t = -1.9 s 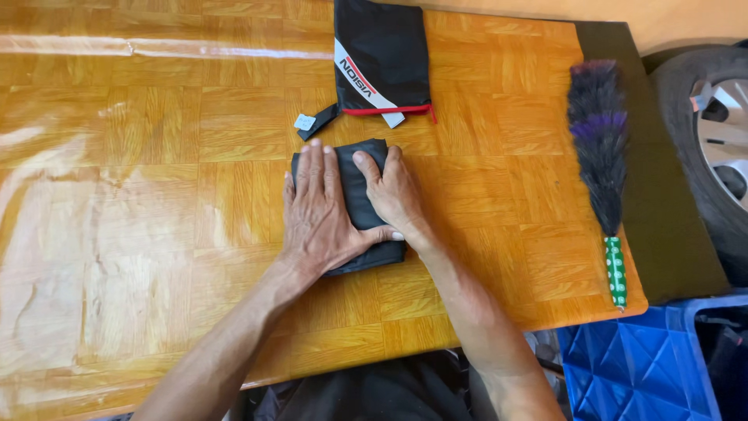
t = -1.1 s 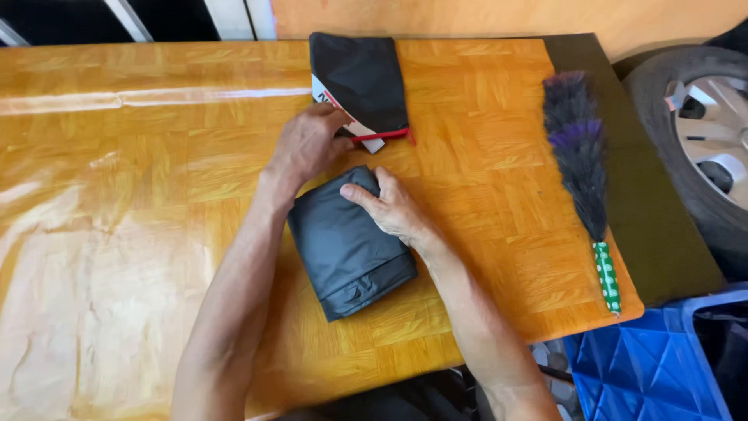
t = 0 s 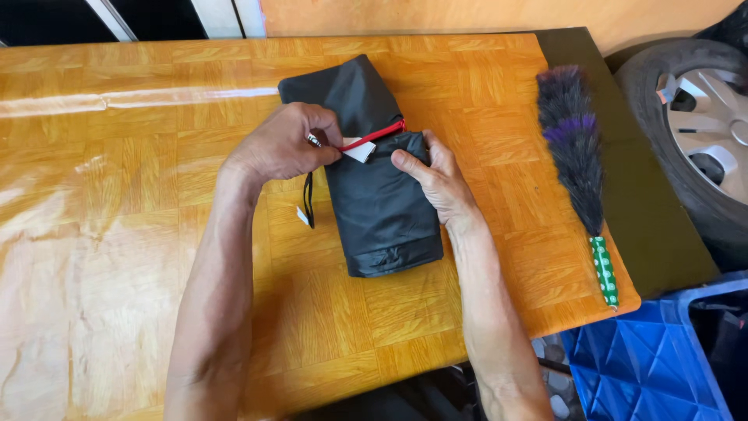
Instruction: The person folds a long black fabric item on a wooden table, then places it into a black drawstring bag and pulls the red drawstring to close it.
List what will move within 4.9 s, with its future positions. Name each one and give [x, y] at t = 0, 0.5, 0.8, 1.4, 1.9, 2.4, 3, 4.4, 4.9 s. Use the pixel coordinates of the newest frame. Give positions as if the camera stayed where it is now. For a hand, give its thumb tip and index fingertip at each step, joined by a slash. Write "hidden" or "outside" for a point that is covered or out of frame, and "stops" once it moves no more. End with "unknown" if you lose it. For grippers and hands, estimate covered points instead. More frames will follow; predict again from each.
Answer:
folded black fabric: [383, 208] [387, 210] [388, 205] [400, 212] [413, 202] [402, 201] [388, 206] stops
black pouch with red zipper: [344, 103] [335, 108] [337, 102] [348, 103] [317, 92] [289, 90] [277, 85] [290, 72] [290, 77]
left hand: [331, 154]/[343, 146] [328, 155]/[338, 144] [323, 150]/[336, 140] [372, 154]/[360, 151] [351, 143]/[362, 75] [352, 121]/[348, 117] [350, 123]/[362, 112] [348, 125]/[344, 103] [355, 144]/[355, 121]
right hand: [384, 151]/[398, 146] [391, 153]/[404, 148] [394, 149]/[406, 145] [390, 155]/[412, 147] [375, 152]/[396, 127] [356, 160]/[366, 123] [348, 174]/[369, 143] [361, 149]/[365, 135] [361, 145]/[364, 141]

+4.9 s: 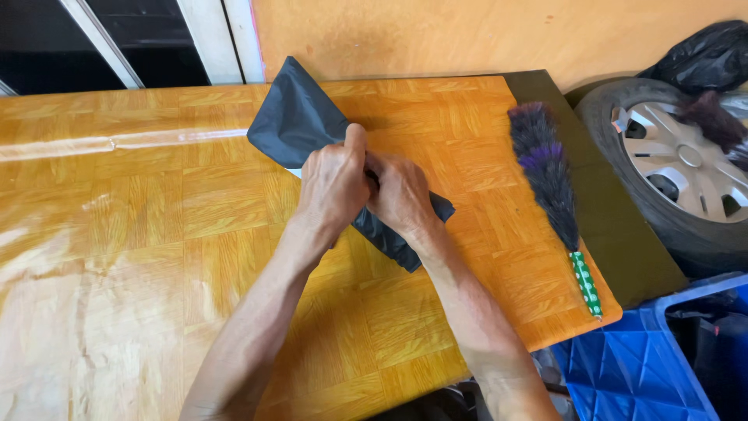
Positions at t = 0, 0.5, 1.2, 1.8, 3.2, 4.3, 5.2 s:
folded black fabric: [388, 234] [392, 225] [392, 197] [358, 208] [383, 193] [376, 186] [377, 189]
black pouch with red zipper: [299, 119] [334, 90] [398, 62] [373, 65] [412, 70] [404, 77] [404, 79]
left hand: [355, 176]/[355, 155] [371, 175]/[371, 151] [390, 157]/[377, 150] [370, 162]/[341, 134] [391, 173]/[357, 126] [331, 149]/[328, 140] [357, 151]/[331, 133]
right hand: [360, 177]/[363, 173] [391, 158]/[412, 126] [422, 143]/[440, 127] [364, 174]/[377, 142] [420, 147]/[422, 125] [384, 154]/[418, 120] [378, 153]/[414, 120]

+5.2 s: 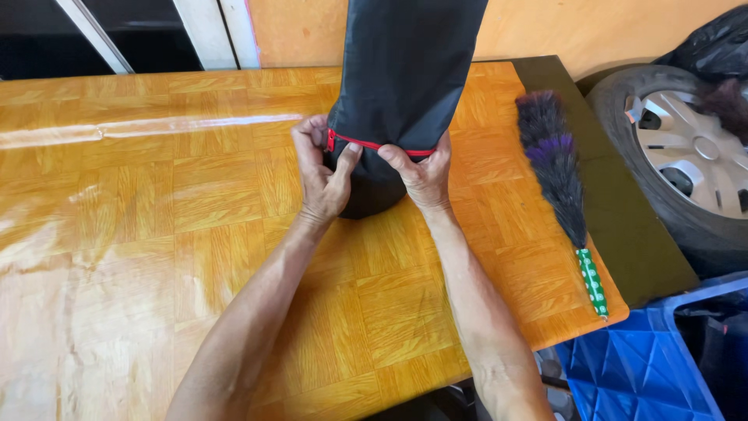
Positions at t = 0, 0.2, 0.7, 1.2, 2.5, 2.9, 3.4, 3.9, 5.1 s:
folded black fabric: [374, 184] [373, 185] [371, 190] [367, 187] [376, 184] [373, 187] [364, 198] [363, 202] [368, 212]
black pouch with red zipper: [404, 64] [402, 68] [390, 71] [390, 71] [381, 67] [394, 74] [385, 94] [370, 89] [375, 97]
left hand: [353, 142]/[325, 124] [356, 146]/[327, 119] [330, 143]/[326, 133] [328, 143]/[326, 134] [360, 150]/[327, 137] [366, 176]/[330, 101] [325, 139]/[337, 144] [346, 160]/[339, 136] [369, 174]/[354, 137]
right hand: [376, 145]/[415, 110] [372, 148]/[413, 110] [371, 154]/[410, 116] [386, 161]/[411, 124] [402, 130]/[401, 142] [397, 154]/[411, 128] [388, 179]/[396, 156] [382, 183]/[392, 165] [397, 164]/[399, 152]

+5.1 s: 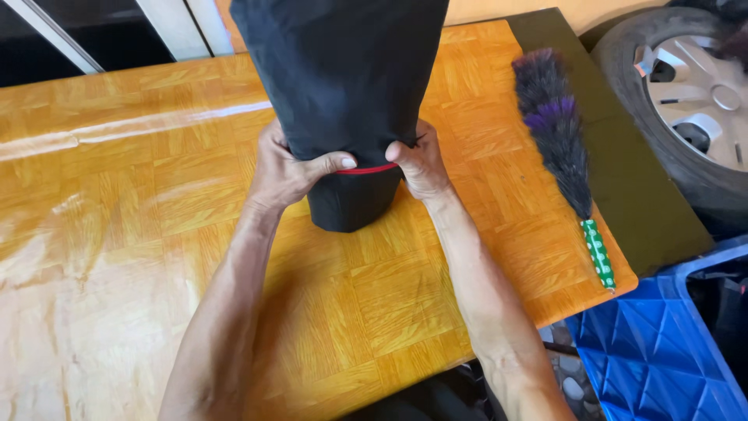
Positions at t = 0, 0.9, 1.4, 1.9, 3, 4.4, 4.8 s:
folded black fabric: [353, 201] [366, 203] [339, 192] [336, 196] [336, 202] [327, 207] [334, 206]
black pouch with red zipper: [348, 77] [381, 63] [322, 73] [326, 74] [347, 100] [344, 122] [348, 121]
left hand: [349, 161]/[329, 123] [374, 142]/[316, 77] [331, 172]/[295, 104] [332, 169]/[318, 137] [348, 168]/[297, 108] [315, 185]/[304, 134] [329, 165]/[301, 114]
right hand: [379, 148]/[382, 134] [374, 172]/[375, 129] [366, 161]/[375, 112] [344, 167]/[358, 139] [335, 177]/[357, 133] [345, 186]/[352, 133] [342, 173]/[361, 125]

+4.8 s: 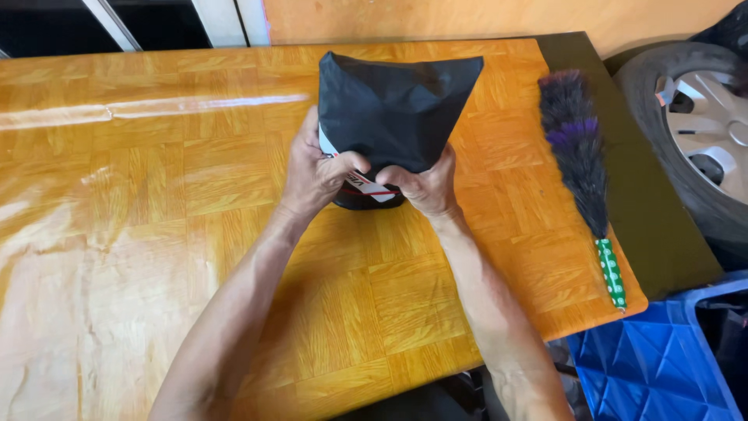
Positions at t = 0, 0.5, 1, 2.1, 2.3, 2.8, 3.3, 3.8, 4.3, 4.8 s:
folded black fabric: [365, 203] [365, 205] [363, 206] [368, 217] [368, 215] [361, 219] [361, 230] [360, 227] [360, 228] [371, 238]
black pouch with red zipper: [388, 122] [380, 127] [385, 135] [385, 145] [383, 142] [388, 148] [375, 164] [363, 155] [368, 159] [355, 166]
left hand: [367, 162]/[344, 110] [359, 167]/[340, 132] [354, 165]/[342, 145] [327, 194]/[338, 182] [332, 191]/[335, 177] [332, 186]/[328, 173] [347, 186]/[340, 178] [325, 181]/[321, 173] [320, 177]/[314, 172] [319, 165]/[309, 168]
right hand: [375, 172]/[399, 127] [371, 173]/[386, 144] [369, 178]/[384, 152] [418, 190]/[421, 167] [418, 186]/[421, 162] [413, 191]/[417, 166] [412, 192]/[409, 183] [408, 200]/[402, 180] [407, 194]/[404, 178] [392, 203]/[386, 188]

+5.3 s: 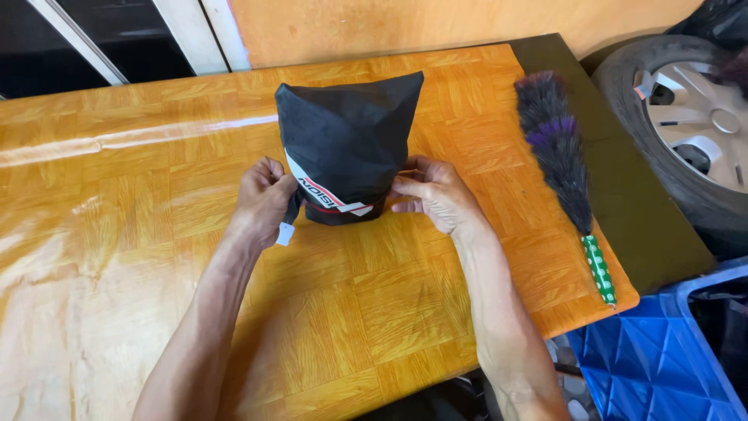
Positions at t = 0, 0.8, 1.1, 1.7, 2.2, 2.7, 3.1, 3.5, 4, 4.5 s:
folded black fabric: [339, 219] [345, 225] [346, 227] stops
black pouch with red zipper: [346, 145] [349, 149] [345, 149] [348, 167] [359, 162] [357, 170] [355, 181] [351, 179] [355, 185] [346, 171]
left hand: [297, 182]/[285, 181] [312, 184]/[300, 186] [312, 188]/[297, 189] [317, 197]/[306, 197] [373, 198]/[330, 139] [354, 203]/[322, 162] [347, 207]/[331, 176] [353, 222]/[314, 118] [355, 202]/[324, 151] [335, 166]/[320, 162]
right hand: [389, 182]/[390, 167] [388, 187]/[388, 178] [385, 188]/[383, 178] [388, 202]/[381, 185] [362, 191]/[385, 118] [353, 195]/[375, 167] [354, 201]/[369, 181] [413, 206]/[386, 122] [365, 202]/[386, 152] [335, 177]/[365, 147]

